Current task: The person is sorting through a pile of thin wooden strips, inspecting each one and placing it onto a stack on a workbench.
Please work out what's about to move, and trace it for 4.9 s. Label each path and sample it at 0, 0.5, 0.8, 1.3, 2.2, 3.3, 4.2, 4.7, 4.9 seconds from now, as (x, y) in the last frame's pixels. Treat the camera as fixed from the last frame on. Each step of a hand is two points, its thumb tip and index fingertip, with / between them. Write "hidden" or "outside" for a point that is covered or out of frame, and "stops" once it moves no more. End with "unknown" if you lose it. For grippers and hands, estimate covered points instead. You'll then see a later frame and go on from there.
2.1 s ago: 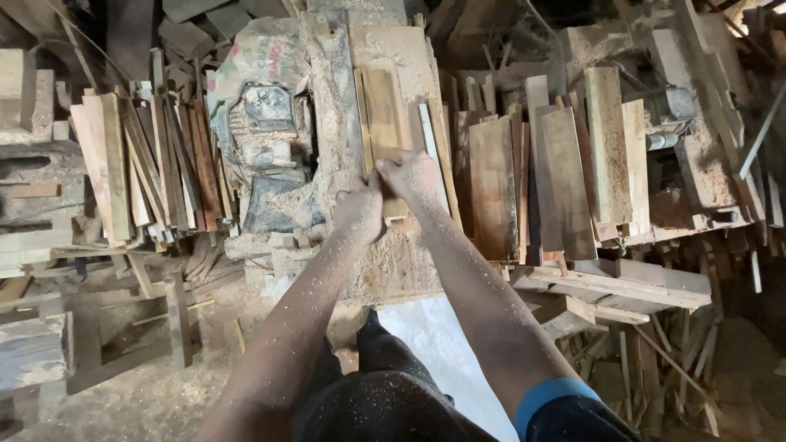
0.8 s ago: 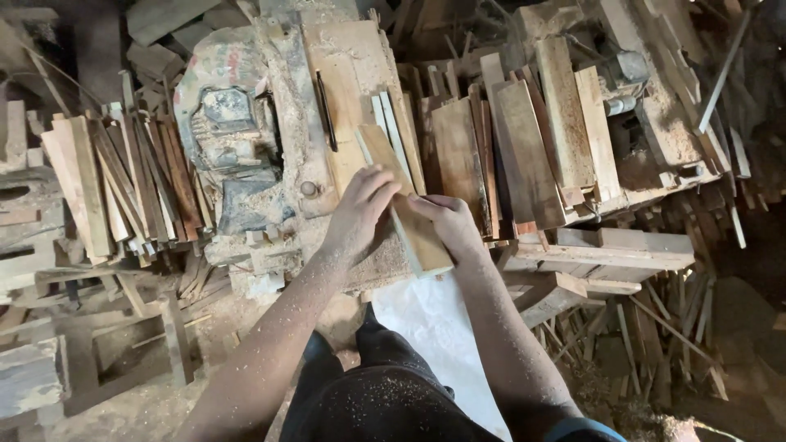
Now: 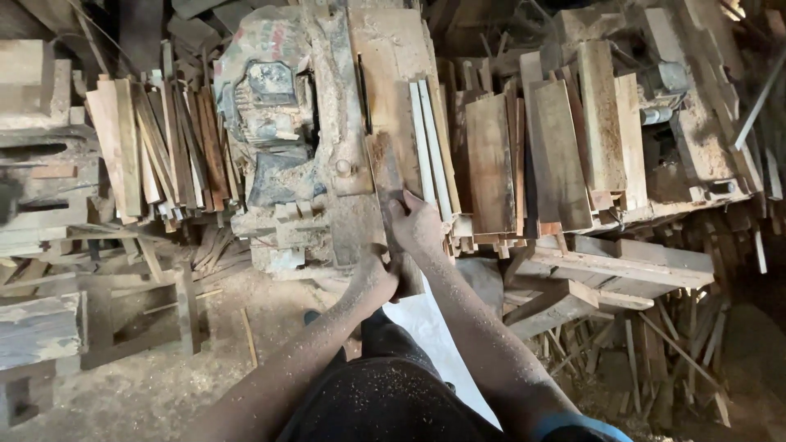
wooden board: (393, 211) (386, 199) (387, 193) (382, 174) (378, 132) (390, 203) (386, 195) (386, 188) (385, 186)
left hand: (398, 251)/(387, 252) (402, 288)/(379, 226) (384, 276)/(378, 220) (377, 259)/(374, 206) (372, 211)/(371, 170) (387, 242)/(388, 249) (399, 255)/(375, 234) (384, 273)/(379, 219) (386, 272)/(376, 217)
right hand: (388, 202)/(398, 191) (376, 188)/(381, 189) (377, 179)/(381, 184) (377, 162)/(380, 169) (371, 161)/(375, 165) (410, 224)/(396, 206) (362, 198)/(384, 193) (360, 191)/(380, 184) (365, 183)/(386, 179)

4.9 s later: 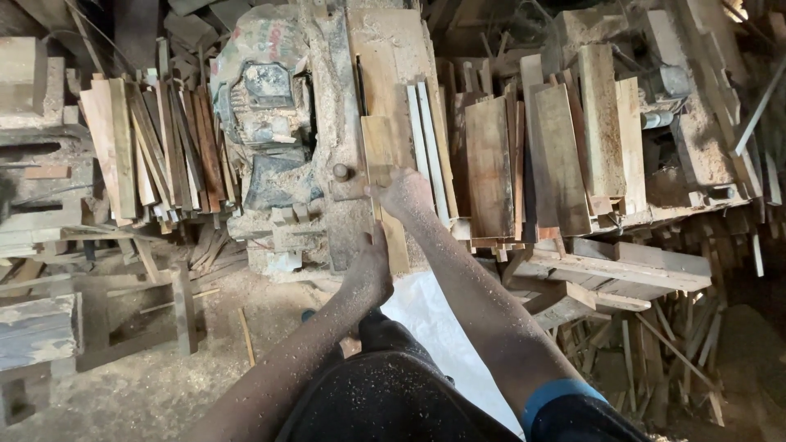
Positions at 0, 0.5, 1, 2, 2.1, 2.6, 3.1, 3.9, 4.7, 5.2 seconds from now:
wooden board: (386, 194) (381, 174) (381, 150) (397, 201) (414, 190) (429, 178) (392, 202) (388, 196) (393, 193) (384, 198)
pale wooden strip: hidden hidden hidden (379, 198) (393, 194) (408, 163) (412, 146) (412, 146) (414, 148) (413, 141)
left hand: (385, 281)/(375, 225) (379, 260)/(372, 207) (376, 226)/(373, 178) (397, 264)/(386, 251) (405, 259)/(393, 246) (412, 208)/(401, 213) (388, 235)/(398, 237) (403, 260)/(379, 243) (410, 266)/(387, 237) (411, 276)/(378, 241)
right hand: (365, 190)/(387, 185) (362, 174)/(381, 173) (372, 181)/(378, 183) (402, 225)/(410, 229) (413, 216)/(420, 216) (425, 196)/(427, 202) (402, 196)/(406, 200) (379, 196)/(384, 202) (405, 164)/(438, 151) (376, 183)/(377, 181)

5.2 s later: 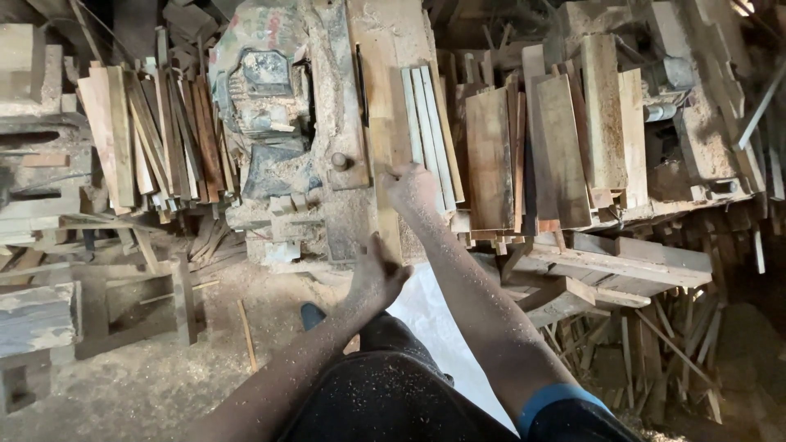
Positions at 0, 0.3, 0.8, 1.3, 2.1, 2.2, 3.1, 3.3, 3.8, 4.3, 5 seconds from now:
wooden board: (386, 193) (385, 186) (380, 181) (381, 168) (375, 130) (374, 126) (387, 201) (399, 202) (391, 208) (381, 193) (376, 173)
left hand: (412, 271)/(379, 236) (394, 286)/(384, 229) (377, 276)/(378, 227) (378, 260)/(379, 213) (371, 215)/(378, 181) (368, 209)/(377, 176) (391, 246)/(388, 252) (392, 219)/(395, 239) (391, 257)/(387, 251) (402, 276)/(379, 240) (384, 264)/(374, 208)
right hand: (377, 178)/(378, 176) (369, 169)/(371, 167) (373, 161)/(379, 159) (373, 151)/(379, 150) (374, 163)/(377, 159) (374, 156)/(377, 153) (406, 217)/(396, 208) (396, 210)/(395, 187) (383, 192)/(387, 196) (374, 180)/(382, 173) (370, 159)/(376, 155)

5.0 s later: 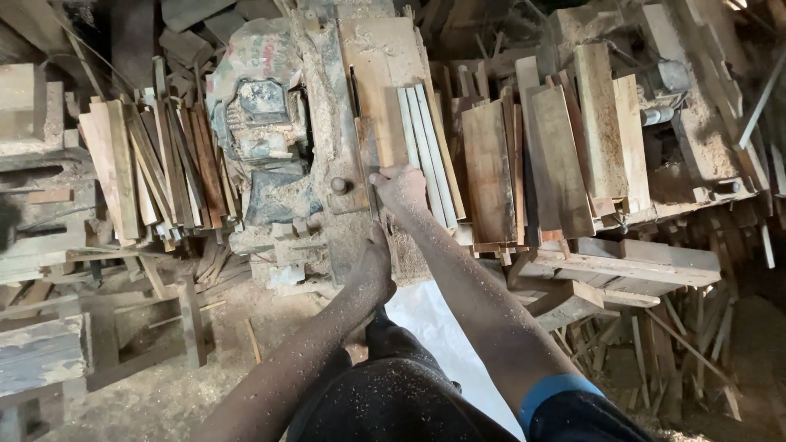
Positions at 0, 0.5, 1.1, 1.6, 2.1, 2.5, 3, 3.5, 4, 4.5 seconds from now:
wooden board: (373, 193) (370, 167) (366, 141) (373, 185) (423, 194) (430, 186) (431, 171) hidden hidden hidden
pale wooden strip: hidden hidden hidden hidden (399, 203) (412, 181) (412, 174) (414, 175) (383, 220) (372, 204)
left hand: (385, 286)/(373, 229) (384, 244)/(372, 202) (377, 222)/(369, 179) (393, 251)/(378, 213) (411, 252)/(402, 233) (409, 228)/(413, 208) (427, 220)/(412, 208) (430, 221)/(417, 209) (413, 266)/(390, 251) (397, 304)/(373, 250)
right hand: (368, 179)/(373, 173) (370, 196)/(376, 195) (370, 169)/(372, 167) (379, 211)/(384, 215) (409, 218)/(414, 227) (429, 205)/(428, 209) (427, 195)/(427, 198) (431, 166)/(436, 160) (376, 211)/(379, 205) (370, 198)/(369, 200)

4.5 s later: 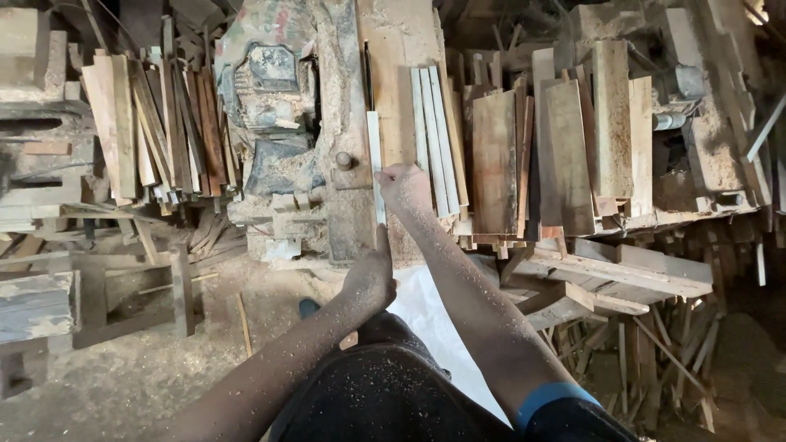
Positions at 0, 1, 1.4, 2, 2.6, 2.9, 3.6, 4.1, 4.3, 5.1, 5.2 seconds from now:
pale wooden strip: (378, 184) (374, 140) (371, 120) (381, 209) (380, 198) (378, 188) (374, 159) (373, 139) (370, 130) (377, 198) (379, 213)
left hand: (396, 284)/(377, 229) (378, 221)/(379, 185) (375, 199)/(373, 167) (389, 255)/(386, 269) (394, 251)/(378, 230) (397, 271)/(373, 222) (378, 254)/(375, 198) (374, 214)/(374, 172) (370, 201)/(372, 161) (383, 262)/(375, 252) (385, 263)/(379, 258)
right hand: (376, 178)/(375, 181) (378, 171)/(377, 169) (376, 149)/(374, 149) (394, 226)/(382, 200) (374, 188)/(376, 184) (374, 179)/(372, 177) (371, 161)/(371, 160) (375, 164)/(373, 165) (373, 155)/(372, 157) (386, 232)/(386, 239) (383, 242)/(388, 244)

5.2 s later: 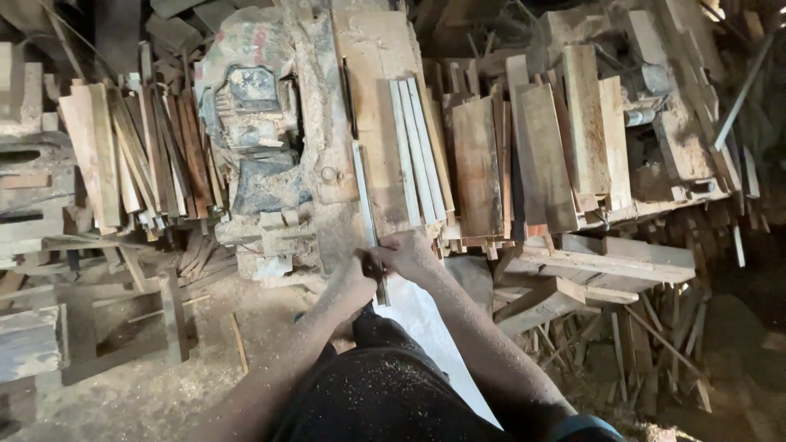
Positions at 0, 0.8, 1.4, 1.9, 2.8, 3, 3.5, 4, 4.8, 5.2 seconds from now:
pale wooden strip: (368, 221) (375, 167) (393, 154) (401, 144) stops
pale wooden strip: (405, 153) (405, 153) (408, 150) (398, 161) (363, 203) (363, 200) (362, 176) (361, 151) (357, 158) (370, 211)
left hand: (378, 271)/(371, 266) (393, 224)/(383, 219) (401, 199)/(387, 201) (401, 223)/(394, 228) (386, 272)/(367, 253) (389, 290)/(360, 239) (370, 270)/(366, 219) (373, 236)/(372, 198) (378, 236)/(364, 214) (379, 228)/(373, 254)
right hand: (374, 250)/(380, 251) (394, 199)/(409, 193) (422, 188)/(422, 185) (407, 193)/(409, 203) (360, 193)/(363, 189) (359, 181)/(361, 180) (361, 173)/(362, 171) (369, 187)/(369, 185) (366, 194)/(366, 196) (379, 207)/(361, 193)

